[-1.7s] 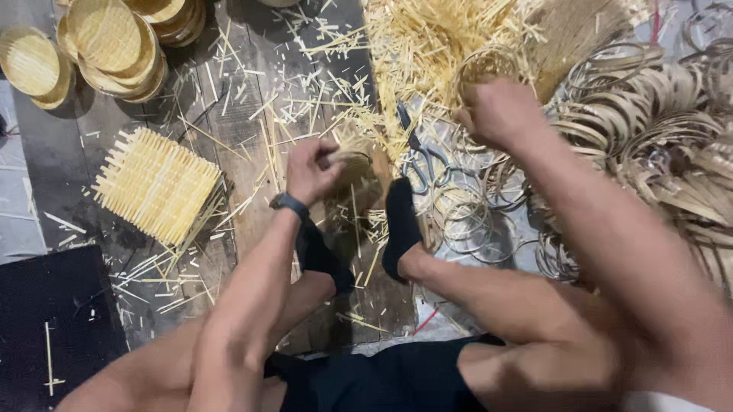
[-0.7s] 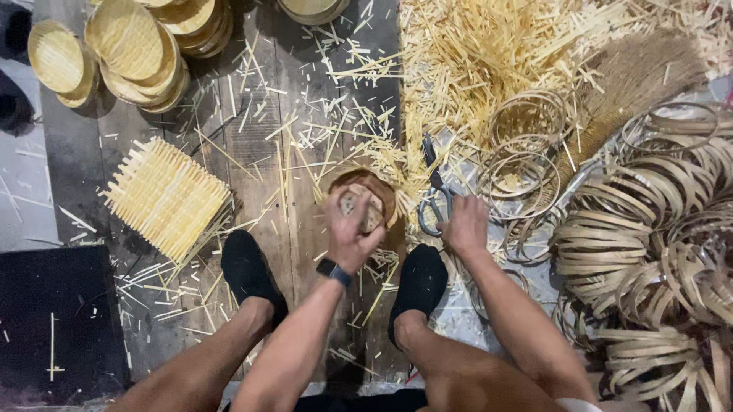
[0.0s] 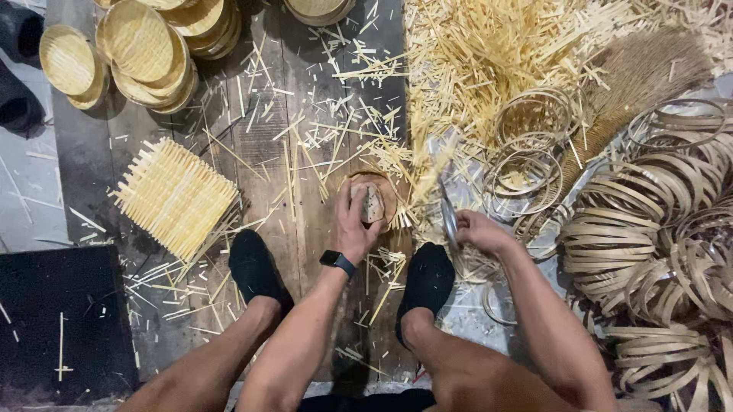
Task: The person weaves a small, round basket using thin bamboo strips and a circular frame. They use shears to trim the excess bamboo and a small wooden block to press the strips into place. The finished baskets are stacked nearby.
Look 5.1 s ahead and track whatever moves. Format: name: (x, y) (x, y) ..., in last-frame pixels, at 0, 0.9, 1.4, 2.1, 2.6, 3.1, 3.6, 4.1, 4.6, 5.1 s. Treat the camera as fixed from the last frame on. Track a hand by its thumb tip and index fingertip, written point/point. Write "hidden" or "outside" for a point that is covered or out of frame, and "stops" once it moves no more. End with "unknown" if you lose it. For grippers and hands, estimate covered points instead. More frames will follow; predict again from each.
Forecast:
large metal shears: (447, 206) (422, 198) (424, 200) (431, 202) (423, 197) (422, 196) (415, 194) (420, 200) (437, 197) (453, 171)
round wooden mold with block handle: (370, 203) (378, 206) (377, 212) (377, 210) (379, 210) (381, 211) (377, 215) (376, 216) (378, 217) (383, 227)
small round bamboo basket: (370, 199) (378, 203) (378, 209) (376, 208) (379, 209) (380, 209) (376, 212) (376, 215) (377, 216) (381, 224)
left hand: (380, 220)/(364, 185) (388, 225)/(379, 190) (379, 223)/(379, 190) (394, 227)/(384, 192) (393, 231)/(398, 202) (383, 234)/(378, 193) (371, 235)/(382, 197) (388, 235)/(392, 207) (383, 239)/(395, 217) (365, 208)/(358, 195)
right hand: (450, 242)/(444, 224) (432, 217)/(456, 200) (447, 214)/(454, 205) (437, 217)/(460, 198) (448, 208)/(452, 192) (447, 212)/(462, 200) (452, 215)/(460, 201) (451, 209)/(460, 204) (440, 216)/(471, 214) (411, 214)/(417, 205)

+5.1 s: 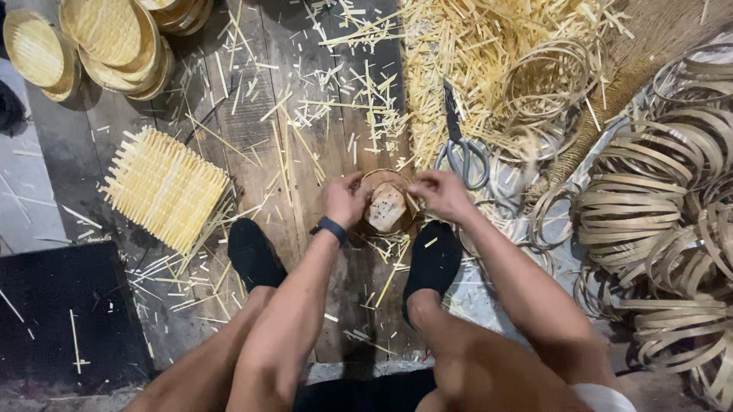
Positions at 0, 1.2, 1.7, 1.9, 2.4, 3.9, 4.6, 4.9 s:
round wooden mold with block handle: (386, 205) (391, 199) (404, 208) (407, 216) (421, 214) hidden hidden hidden
small round bamboo basket: (384, 201) (390, 199) (391, 203) (375, 206) outside hidden hidden hidden
woven bamboo mat for a basket: (165, 189) (165, 189) (165, 189) (165, 189) (165, 189) (338, 203) (358, 194) (356, 198)
left hand: (367, 186)/(358, 173) (371, 210)/(377, 209) (381, 191)/(383, 183) (361, 185)/(367, 187) (258, 124)/(282, 157) (353, 234)/(368, 221) (335, 209)/(328, 204) (315, 199)/(298, 191)
right hand: (414, 190)/(421, 180) (415, 207)/(417, 211) (391, 214)/(404, 206) (405, 216)/(409, 209) (424, 208)/(418, 200) (416, 188)/(406, 190) (400, 194)/(406, 188) (499, 159)/(524, 157)

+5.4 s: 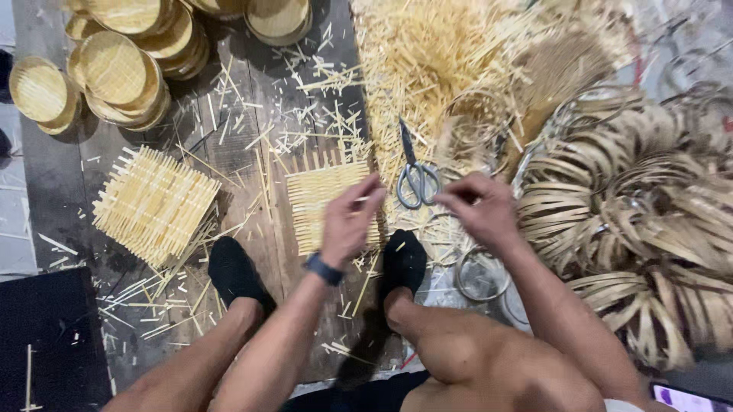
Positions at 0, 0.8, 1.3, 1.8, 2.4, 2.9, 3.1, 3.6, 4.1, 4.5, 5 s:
woven bamboo mat for a basket: (330, 206) (330, 206) (330, 206) (330, 206) (330, 206) (330, 206) (330, 206) (330, 206) (330, 206) (330, 206) (334, 189)
thin bamboo hoop: hidden (396, 301) (342, 208) (346, 237) (346, 212) (342, 211) (341, 209) (343, 210) (344, 212) (345, 211) (346, 204)
left hand: (380, 197)/(379, 178) (332, 173)/(351, 226) (278, 171)/(302, 172) (313, 178)/(307, 204) (307, 194)/(305, 193) (313, 211)/(308, 208) (311, 208)/(305, 203) (315, 208)/(306, 204) (316, 210)/(308, 206) (329, 191)/(324, 183) (335, 175)/(335, 169)
right hand: (436, 198)/(443, 195) (366, 227)/(367, 225) (383, 155)/(365, 168) (364, 177)/(390, 205) (372, 188)/(376, 186) (369, 200)/(373, 192) (367, 196)/(372, 188) (369, 197)/(373, 193) (370, 199)/(376, 192) (350, 221)/(357, 238) (341, 223)/(343, 228)

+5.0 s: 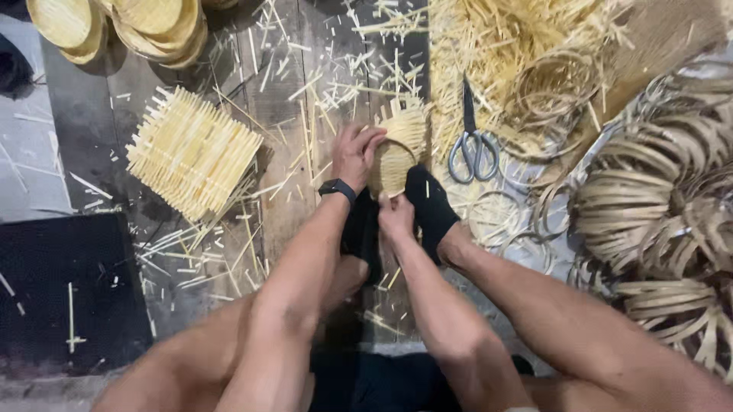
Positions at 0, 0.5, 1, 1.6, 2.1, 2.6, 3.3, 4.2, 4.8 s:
large metal shears: (471, 134) (471, 134) (471, 134) (471, 134) (471, 134) (471, 134) (471, 134) (462, 147) (442, 182)
woven bamboo mat for a basket: (389, 158) (395, 146) (394, 148) (392, 140) (386, 142) (379, 147) (379, 134) (392, 151) (396, 156)
thin bamboo hoop: (388, 168) (389, 158) (388, 158) (383, 150) (382, 155) (379, 156) (377, 133) (380, 156) (387, 161)
left hand: (382, 137)/(382, 130) (384, 121)/(383, 116) (378, 121)/(379, 119) (377, 109)/(378, 106) (379, 113)/(373, 115) (347, 143)/(343, 143) (366, 132)/(356, 116) (389, 181)/(372, 147) (391, 190)/(392, 153)
right hand: (379, 188)/(379, 193) (381, 186)/(381, 196) (374, 191)/(377, 197) (398, 160)/(399, 163) (402, 124)/(409, 132) (354, 121)/(371, 123) (505, 100)/(514, 87) (463, 186)/(475, 168) (439, 197)/(459, 185)

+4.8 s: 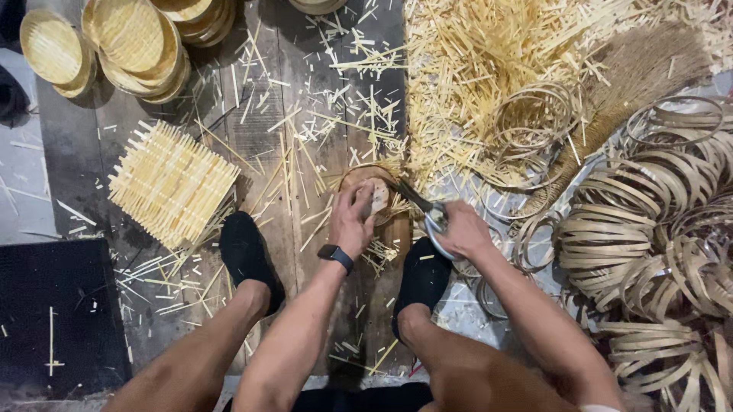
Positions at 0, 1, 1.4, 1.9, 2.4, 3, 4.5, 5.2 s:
large metal shears: (428, 208) (432, 193) (431, 194) (438, 193) (428, 199) (428, 200) (451, 166) (449, 166)
round wooden mold with block handle: (369, 193) (368, 196) (373, 204) (370, 203) (369, 206) (368, 207) (368, 212) (374, 223)
woven bamboo mat for a basket: (369, 190) (370, 193) (375, 202) (373, 201) (370, 206) (369, 205) (369, 208) (377, 219)
thin bamboo hoop: (369, 190) (369, 193) (374, 202) (372, 201) (369, 206) (368, 205) (369, 208) (376, 220)
left hand: (374, 218)/(373, 182) (365, 227)/(367, 183) (364, 227)/(379, 185) (380, 221)/(354, 183) (386, 216)/(348, 189) (385, 217)/(348, 185) (353, 185)/(346, 179) (354, 194)/(355, 192)
right hand: (423, 225)/(444, 213) (446, 208)/(458, 198) (450, 206)/(459, 195) (449, 207)/(467, 197) (447, 212)/(463, 200) (439, 211)/(456, 199) (441, 197)/(468, 177) (399, 217)/(399, 218)

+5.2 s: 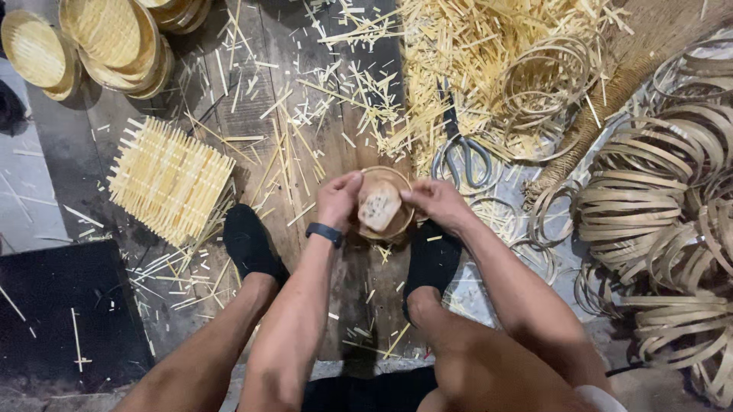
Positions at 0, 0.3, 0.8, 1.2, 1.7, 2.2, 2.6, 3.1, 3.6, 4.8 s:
round wooden mold with block handle: (380, 206) (378, 204) (390, 202) (397, 202) (416, 206) (383, 210) (372, 194) (373, 191) hidden hidden
woven bamboo mat for a basket: (381, 203) (377, 203) (375, 194) (378, 194) (334, 198) outside outside hidden hidden hidden
thin bamboo hoop: (381, 203) (377, 203) (376, 193) (380, 193) (337, 196) outside hidden hidden hidden hidden
square woven bamboo mat: (172, 180) (172, 180) (172, 180) (172, 180) (172, 180) (172, 180) (172, 180) (202, 122) (369, 191) (324, 171)
left hand: (358, 177)/(359, 175) (356, 214)/(361, 212) (368, 212)/(361, 202) (371, 180)/(371, 177) (308, 160)/(320, 167) (365, 192)/(370, 191) (261, 170)/(226, 157) (230, 180)/(220, 163) (341, 203)/(310, 186) (273, 172)/(253, 166)
right hand: (406, 197)/(407, 199) (402, 207)/(404, 213) (417, 191)/(406, 199) (387, 213)/(402, 196) (417, 213)/(416, 195) (408, 203)/(392, 195) (402, 200)/(398, 194) (420, 192)/(412, 194) (396, 194)/(407, 195) outside

